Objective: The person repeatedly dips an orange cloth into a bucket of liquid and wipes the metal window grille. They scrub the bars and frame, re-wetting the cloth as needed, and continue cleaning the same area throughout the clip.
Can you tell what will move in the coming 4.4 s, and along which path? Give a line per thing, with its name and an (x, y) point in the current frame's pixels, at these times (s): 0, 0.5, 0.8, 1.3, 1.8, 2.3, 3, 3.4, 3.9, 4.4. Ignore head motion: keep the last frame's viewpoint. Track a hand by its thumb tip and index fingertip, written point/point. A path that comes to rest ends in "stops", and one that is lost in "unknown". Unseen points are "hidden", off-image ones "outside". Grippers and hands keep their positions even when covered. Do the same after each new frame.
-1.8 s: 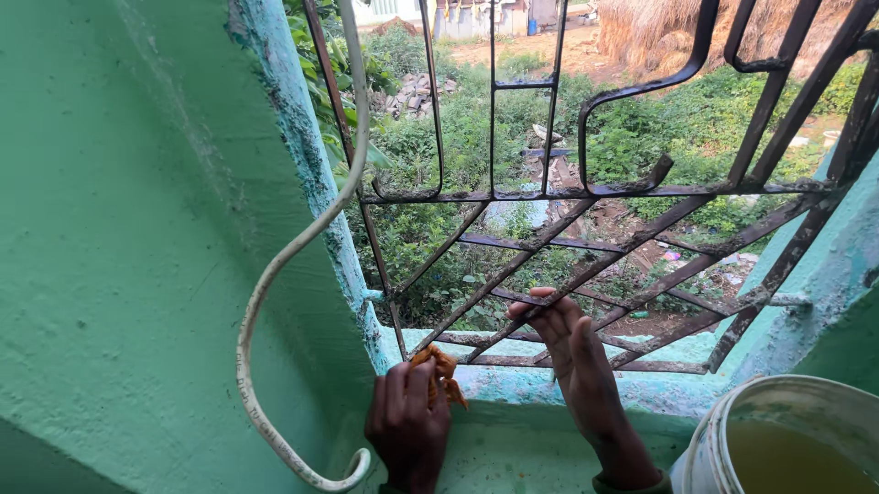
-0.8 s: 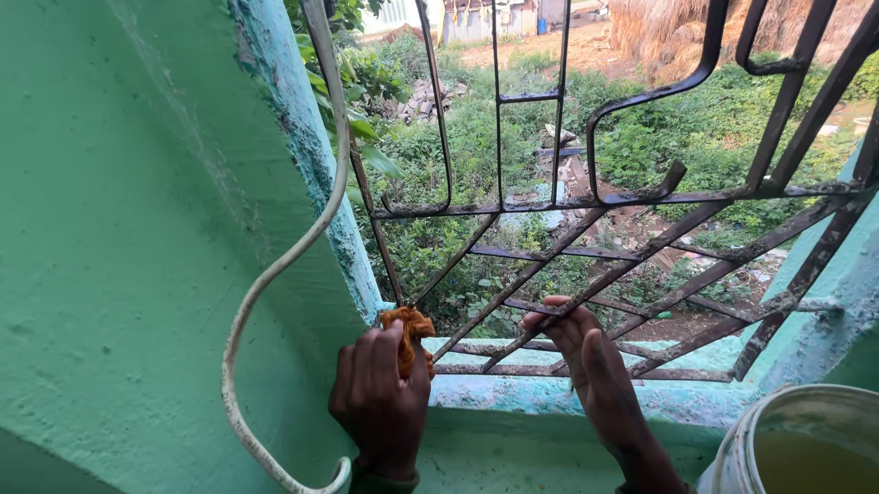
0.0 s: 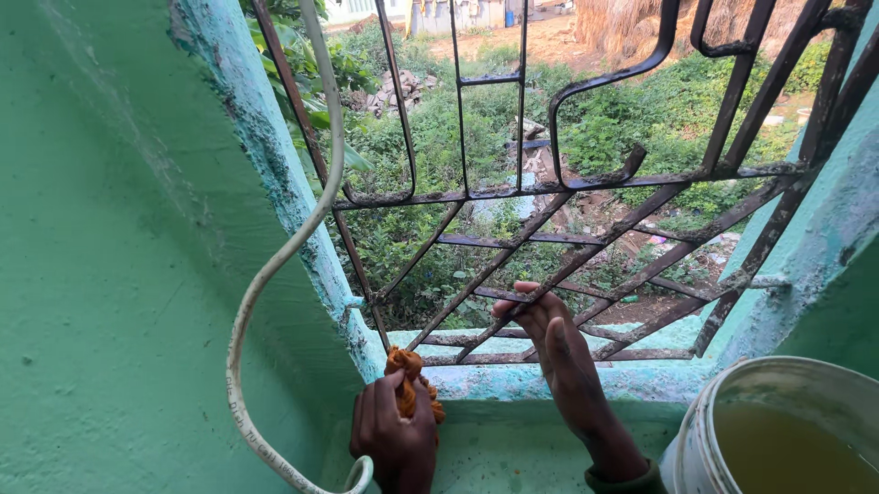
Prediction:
orange cloth: (409, 380) (438, 377) (526, 407) (538, 386) (505, 378) (507, 379) (479, 371) (499, 365) (543, 379) (583, 385)
left hand: (416, 378)/(402, 374) (438, 381)/(426, 377) (543, 407)/(530, 391) (513, 403)/(518, 366) (455, 312)/(455, 280) (435, 326)/(459, 284) (466, 283)/(462, 317) (463, 287)/(453, 324) (465, 289)/(458, 322) (469, 290)/(466, 317)
right hand: (559, 315)/(518, 286) (556, 317)/(515, 285) (551, 328)/(533, 290) (530, 405)/(552, 367) (487, 386)/(508, 353) (492, 386)/(506, 348) (466, 378)/(473, 348) (495, 386)/(502, 349) (542, 389)/(557, 359) (571, 385)/(594, 360)

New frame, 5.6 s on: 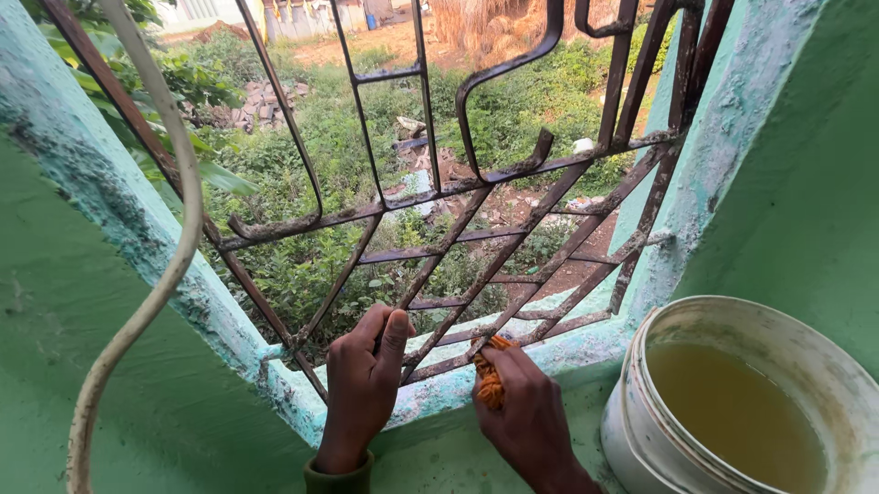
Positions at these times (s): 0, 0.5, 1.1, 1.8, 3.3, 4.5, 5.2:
orange cloth: (490, 373) (487, 380) (553, 369) (544, 354) (564, 333) (753, 350) (712, 449)
left hand: (399, 312)/(404, 337) (405, 316)/(408, 337) (398, 315)/(403, 331) (400, 314)/(402, 335) (402, 315)/(405, 330) (413, 323)/(381, 300) (803, 343)/(772, 343)
right hand: (481, 384)/(490, 353) (481, 385)/(490, 354) (531, 352)/(544, 327) (526, 342)/(546, 317) (583, 318)/(575, 302) (731, 374)/(747, 334) (727, 467)/(703, 450)

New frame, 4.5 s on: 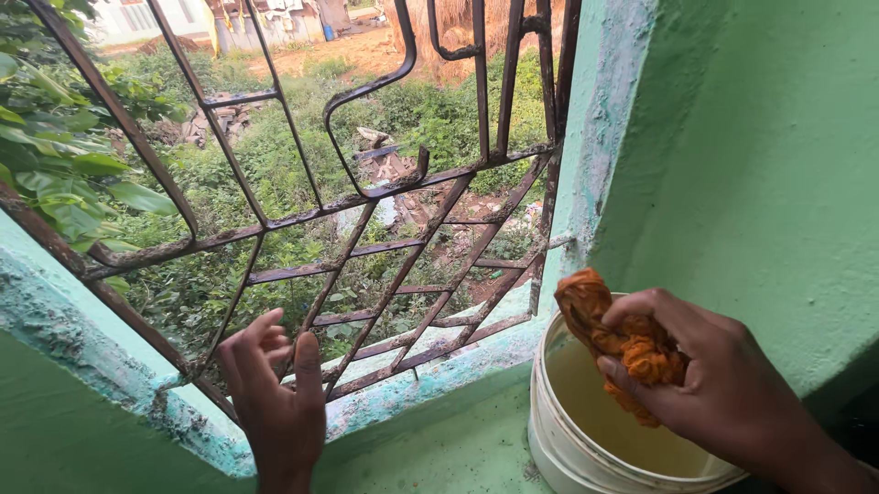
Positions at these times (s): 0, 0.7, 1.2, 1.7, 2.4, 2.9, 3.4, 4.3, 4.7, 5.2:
orange cloth: (625, 343) (609, 437) (605, 424) (667, 361) (677, 332) (648, 326) (672, 321) (667, 326) (666, 327) (667, 334)
left hand: (309, 341)/(276, 320) (662, 334)/(642, 336) (646, 300)/(623, 309) (647, 291)/(628, 308) (646, 369)/(649, 302) (604, 325)/(625, 283) (634, 325)/(643, 282) (635, 322)/(629, 298) (633, 297)/(648, 295) (644, 286)/(617, 325)
right hand: (607, 367)/(622, 328) (621, 452)/(602, 438) (608, 435)/(600, 425) (679, 315)/(661, 304) (707, 299)/(692, 282) (666, 319)/(648, 295) (671, 324)/(665, 292) (690, 319)/(676, 287) (661, 336)/(657, 298) (640, 350)/(643, 303)

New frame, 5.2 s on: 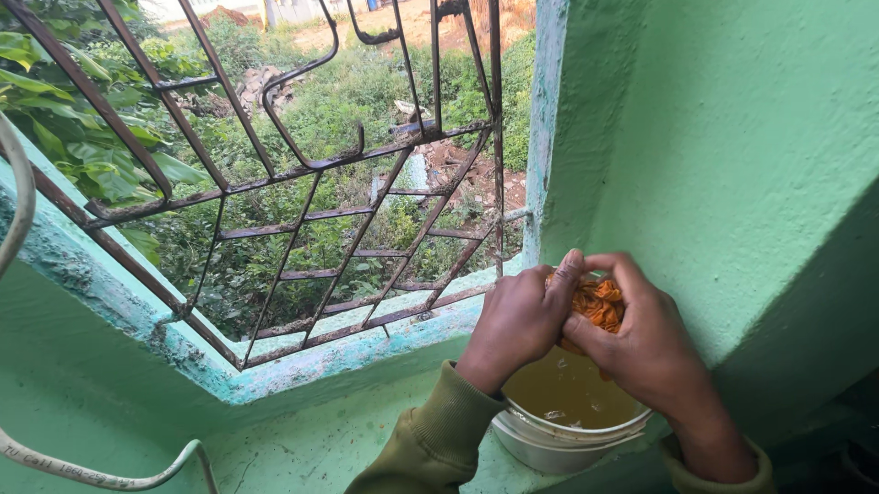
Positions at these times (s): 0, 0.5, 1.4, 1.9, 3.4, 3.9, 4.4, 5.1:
orange cloth: (595, 305) (591, 310) (586, 303) (584, 302) (581, 340) (574, 321) (581, 304) (578, 337)
left hand: (574, 257)/(559, 295) (561, 269)/(556, 299) (572, 264)/(581, 262) (573, 258)/(567, 270) (583, 280)/(574, 307) (569, 270)/(580, 256) (626, 349)/(602, 277) (600, 294)/(586, 296)
right hand: (562, 317)/(577, 274) (558, 320)/(585, 257) (599, 309)/(600, 244) (586, 323)/(596, 267) (598, 282)/(599, 277) (584, 335)/(593, 292) (596, 304)/(622, 272) (622, 281)/(615, 269)

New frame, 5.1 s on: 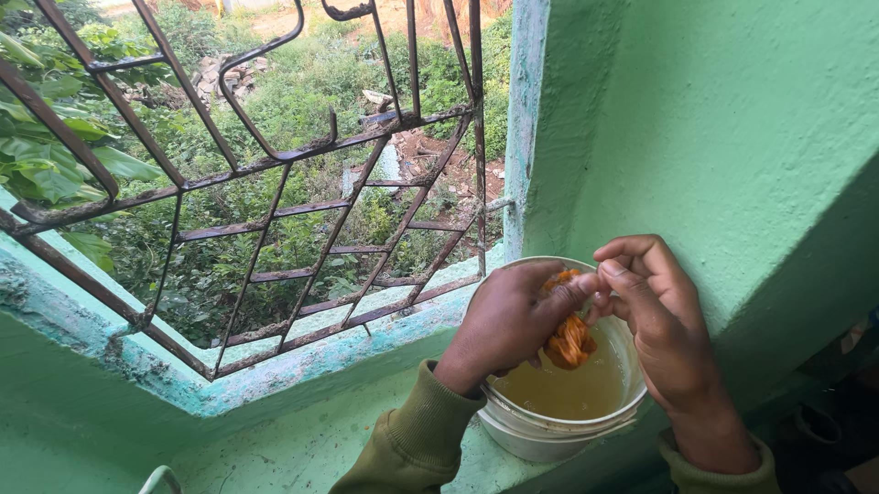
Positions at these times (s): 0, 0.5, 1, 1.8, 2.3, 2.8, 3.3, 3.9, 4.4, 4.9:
orange cloth: (569, 329) (566, 345) (555, 343) (543, 357) (530, 377) (546, 340) (558, 317) (580, 352) (549, 302) (521, 300)
left hand: (590, 285)/(575, 287) (569, 287)/(553, 315) (568, 255)/(580, 291) (581, 306)/(556, 315) (573, 293)/(554, 322) (552, 251)/(552, 277) (555, 235)/(570, 249) (582, 305)/(572, 308) (552, 271)/(547, 264) (533, 304)/(500, 258)
right hand: (611, 271)/(603, 259) (590, 314)/(595, 320) (578, 306)/(582, 300) (588, 283)/(590, 263) (594, 285)/(593, 261) (609, 296)/(603, 283) (582, 313)/(583, 293) (608, 275)/(593, 260) (572, 333)/(570, 295) (561, 299)/(575, 254)

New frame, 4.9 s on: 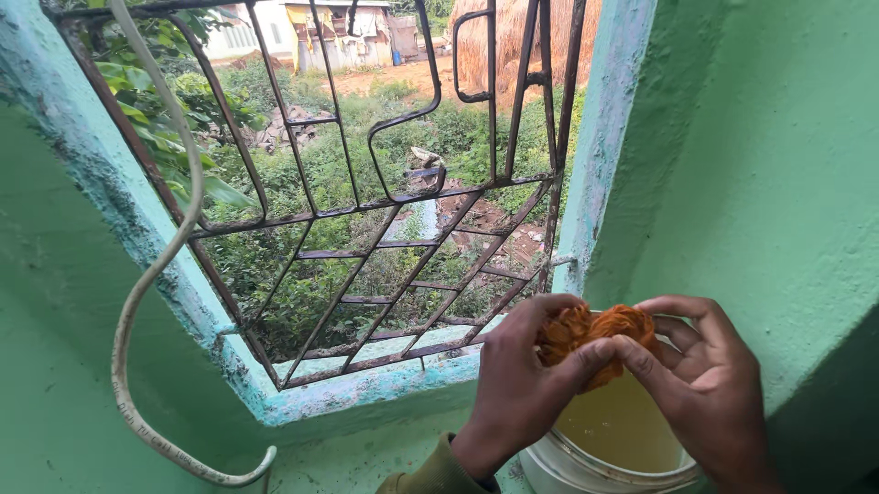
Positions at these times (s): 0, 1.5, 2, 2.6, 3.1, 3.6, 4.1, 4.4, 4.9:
orange cloth: (593, 340) (455, 197) (453, 197) (459, 211) (459, 201) (476, 108) (466, 138) (475, 118) (504, 136)
left hand: (612, 343)/(577, 299) (409, 223)/(399, 186) (410, 230)/(390, 187) (410, 231)/(388, 181) (416, 241)/(397, 181) stops
right hand: (630, 344)/(643, 303) (446, 203)/(455, 196) (445, 202)/(449, 191) (440, 212)/(449, 202) (440, 191)/(455, 185) (470, 109)/(479, 109) (456, 150)/(468, 149) (479, 145)/(490, 143) (504, 153)/(513, 144)

